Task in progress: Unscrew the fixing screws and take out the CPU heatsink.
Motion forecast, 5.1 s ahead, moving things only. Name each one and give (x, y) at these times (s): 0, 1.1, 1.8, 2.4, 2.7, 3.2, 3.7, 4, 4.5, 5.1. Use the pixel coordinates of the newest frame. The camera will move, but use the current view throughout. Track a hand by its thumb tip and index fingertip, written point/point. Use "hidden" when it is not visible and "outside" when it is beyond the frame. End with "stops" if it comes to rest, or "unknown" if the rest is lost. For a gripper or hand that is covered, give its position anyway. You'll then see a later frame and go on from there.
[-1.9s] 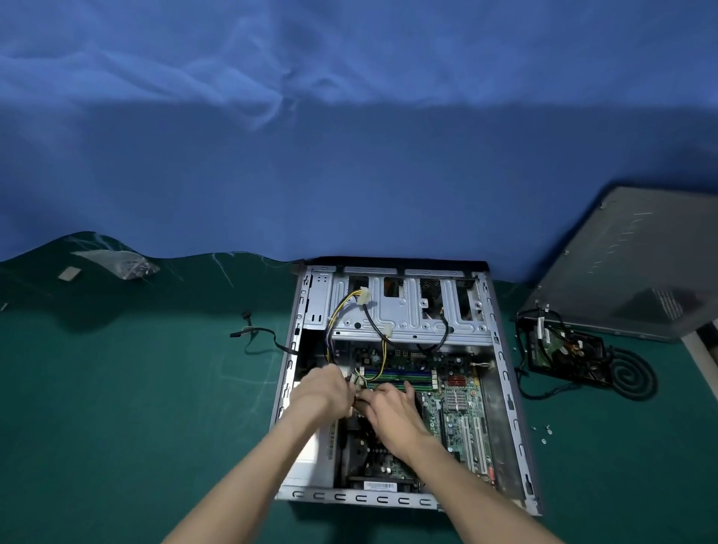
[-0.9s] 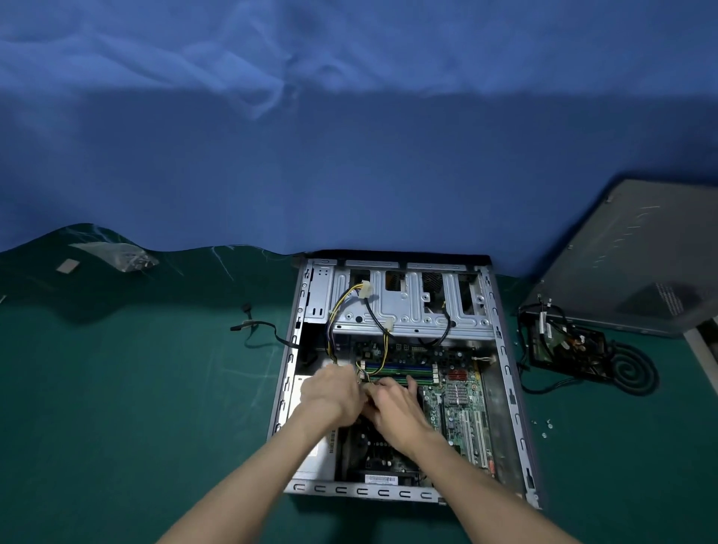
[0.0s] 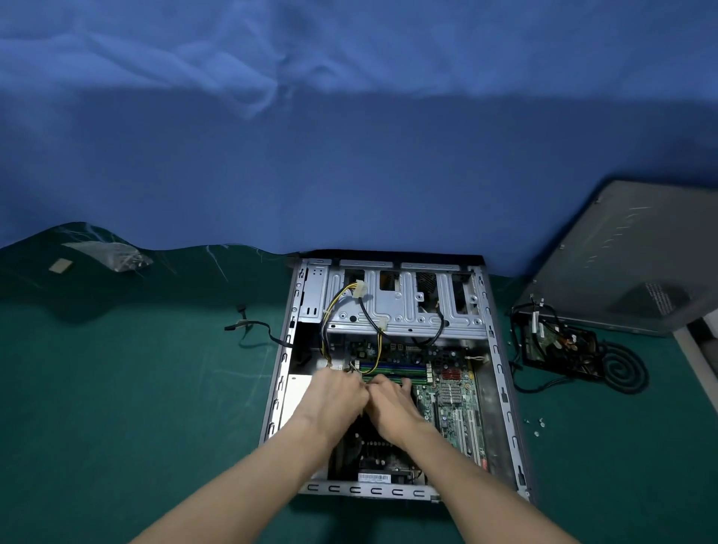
left hand: (346, 391)/(352, 385) (357, 379)/(360, 376) (355, 389)/(352, 389) (355, 387)/(339, 396) (354, 376)/(356, 370) (347, 388)/(342, 381) (355, 394)/(349, 393) (358, 379)/(348, 378) (360, 385)/(357, 382) (347, 388)/(341, 383)
right hand: (377, 402)/(362, 401) (377, 396)/(368, 406) (371, 406)/(357, 401) (365, 401)/(355, 387) (381, 395)/(368, 401) (382, 403)/(361, 398) (383, 406)/(355, 388) (382, 409)/(363, 397) (385, 405)/(360, 397) (378, 404)/(356, 396)

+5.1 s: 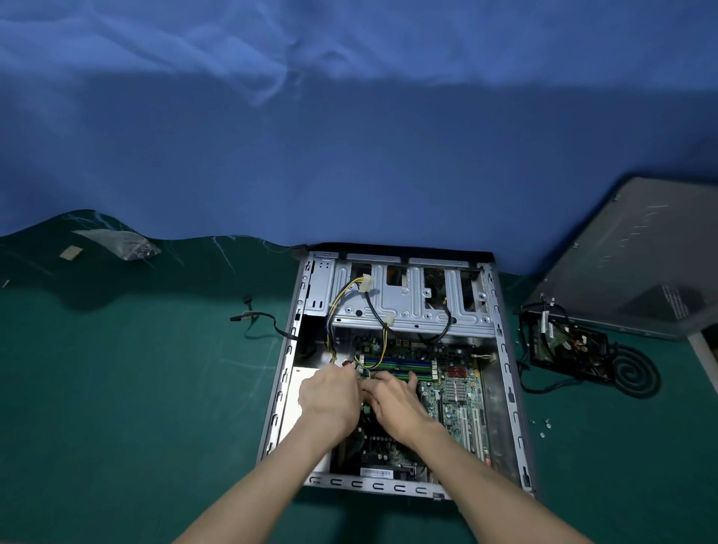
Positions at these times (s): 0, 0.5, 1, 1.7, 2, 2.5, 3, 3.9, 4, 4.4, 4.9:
left hand: (350, 383)/(345, 378) (345, 385)/(320, 406) (346, 399)/(327, 417) (346, 401)/(331, 404) (349, 400)/(330, 406) (351, 405)/(338, 418) (352, 408)/(347, 399) (337, 428)/(336, 435) (346, 423)/(348, 424) (370, 392)/(363, 388) (354, 406)/(357, 395)
right hand: (381, 400)/(359, 391) (383, 435)/(374, 364) (386, 437)/(367, 375) (363, 432)/(359, 434) (365, 431)/(370, 407) (361, 427)/(369, 387) (380, 422)/(360, 411) (383, 424)/(365, 421) (381, 426)/(368, 431) (376, 416)/(357, 396) (367, 422)/(368, 404)

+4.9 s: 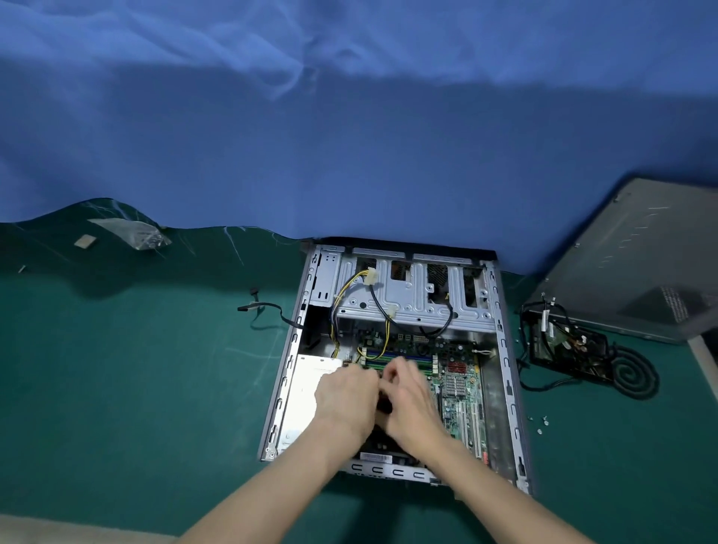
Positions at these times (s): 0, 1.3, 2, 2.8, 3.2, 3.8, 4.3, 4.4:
left hand: (356, 392)/(360, 382) (353, 398)/(346, 408) (342, 399)/(337, 412) (355, 418)/(356, 415) (361, 397)/(350, 397) (350, 393)/(350, 385) (343, 397)/(348, 390) (333, 391)/(343, 376)
right hand: (368, 409)/(370, 392) (357, 423)/(364, 429) (341, 426)/(349, 420) (367, 425)/(368, 432) (364, 413)/(365, 424) (357, 405)/(362, 417) (357, 409)/(361, 418) (353, 414)/(360, 420)

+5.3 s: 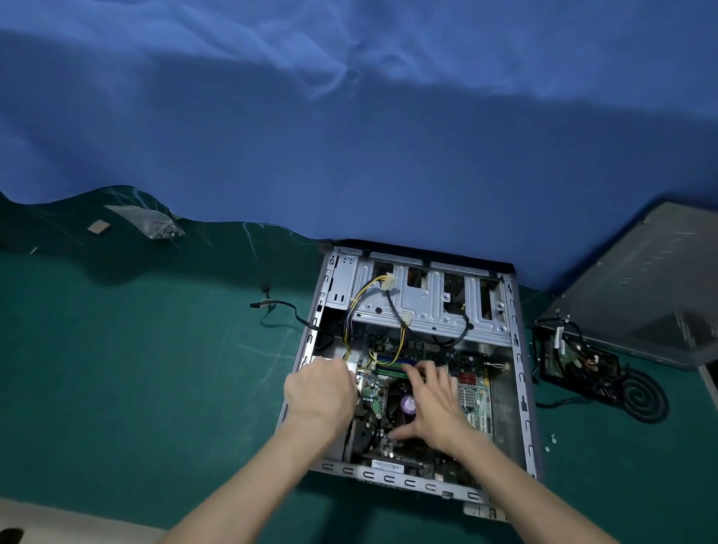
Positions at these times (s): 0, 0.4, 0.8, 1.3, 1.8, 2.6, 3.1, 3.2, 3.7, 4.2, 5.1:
teal-handled screwdriver: hidden (358, 369) (360, 373) (355, 372) (355, 375) (363, 418) (367, 416) (367, 415) (367, 415) (368, 416) hidden
left hand: (329, 374)/(335, 388) (349, 347)/(336, 371) (366, 361)/(334, 372) (372, 368)/(334, 368) (370, 373)/(340, 363) (367, 432)/(352, 423) (369, 426)/(355, 419) (370, 425)/(356, 418) (370, 428)/(356, 419) (369, 426)/(356, 424) (359, 408)/(364, 409)
right hand: (386, 431)/(404, 363) (394, 434)/(401, 367) (389, 435)/(401, 369) (383, 436)/(396, 370) (387, 437)/(401, 370) (383, 435)/(404, 372) (387, 435)/(406, 372) (387, 435)/(406, 372) (387, 435)/(406, 373) (387, 437)/(405, 374) (377, 421)/(373, 427)

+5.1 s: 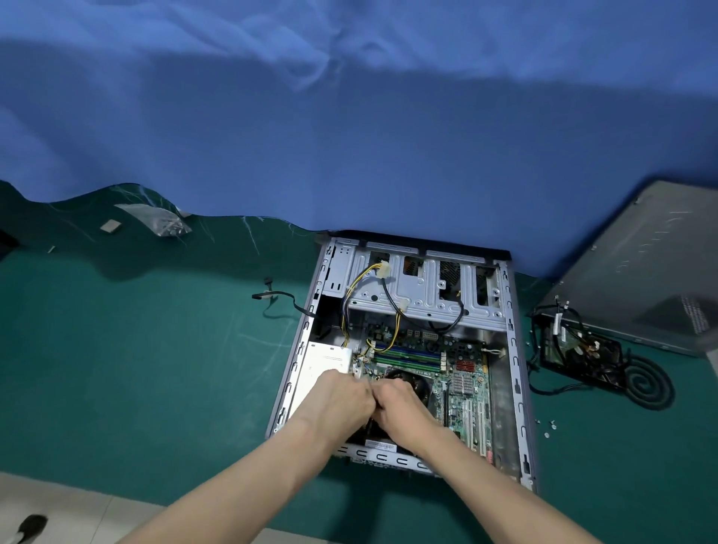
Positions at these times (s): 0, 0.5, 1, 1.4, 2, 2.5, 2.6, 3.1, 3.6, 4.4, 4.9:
left hand: (352, 389)/(358, 390) (359, 398)/(361, 390) (347, 392)/(339, 396) (334, 390)/(333, 401) (356, 386)/(351, 390) (346, 382)/(341, 388) (345, 383)/(346, 379) (343, 388)/(351, 381) (348, 389)/(351, 381) (342, 364)/(339, 365) (325, 323)/(321, 357)
right hand: (372, 404)/(368, 409) (376, 403)/(372, 417) (368, 412)/(369, 421) (350, 417)/(356, 416) (372, 408)/(374, 416) (366, 411)/(365, 417) (363, 407)/(367, 411) (364, 404)/(364, 411) (362, 408)/(362, 413) (367, 396)/(376, 361) (388, 421)/(406, 341)

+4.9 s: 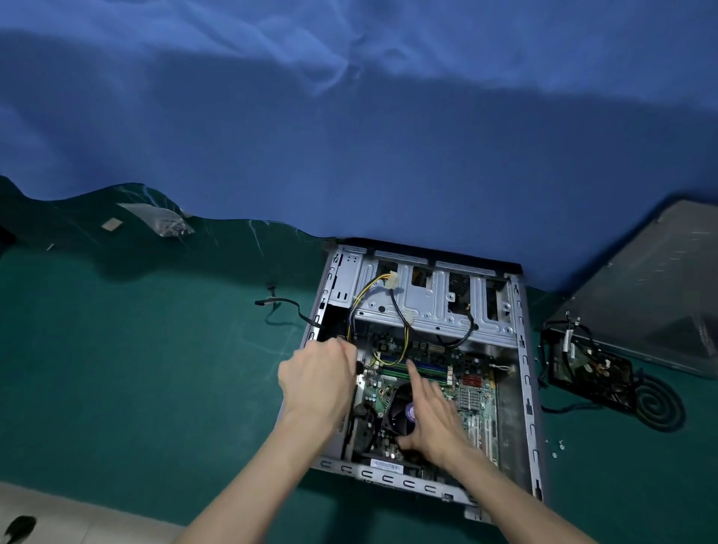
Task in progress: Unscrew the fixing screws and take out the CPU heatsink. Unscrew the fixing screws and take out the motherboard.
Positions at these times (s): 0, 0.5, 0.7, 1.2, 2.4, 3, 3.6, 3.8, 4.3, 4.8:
black CPU heatsink with fan and purple label: (409, 412) (457, 396) (531, 366) (632, 435) (616, 427) stops
teal-handled screwdriver: (359, 368) (382, 346) (419, 321) (476, 346) (473, 410) (482, 403) (482, 405) (481, 405) (478, 380) (467, 362)
left hand: (333, 336)/(329, 373) (372, 322)/(357, 362) (426, 316)/(395, 337) (482, 348)/(461, 343) (416, 395)/(424, 374) (387, 406)/(412, 365) (387, 407)/(410, 365) (387, 405)/(410, 366) (453, 400)/(460, 353) (463, 376)/(466, 364)
right hand: (393, 438)/(413, 355) (435, 427)/(449, 351) (508, 398)/(529, 328) (606, 422)/(672, 434) (450, 386)/(454, 385) (465, 394)/(475, 389) (466, 398)/(474, 396) (464, 397)/(473, 397) (464, 370)/(473, 384) (473, 372)/(474, 356)

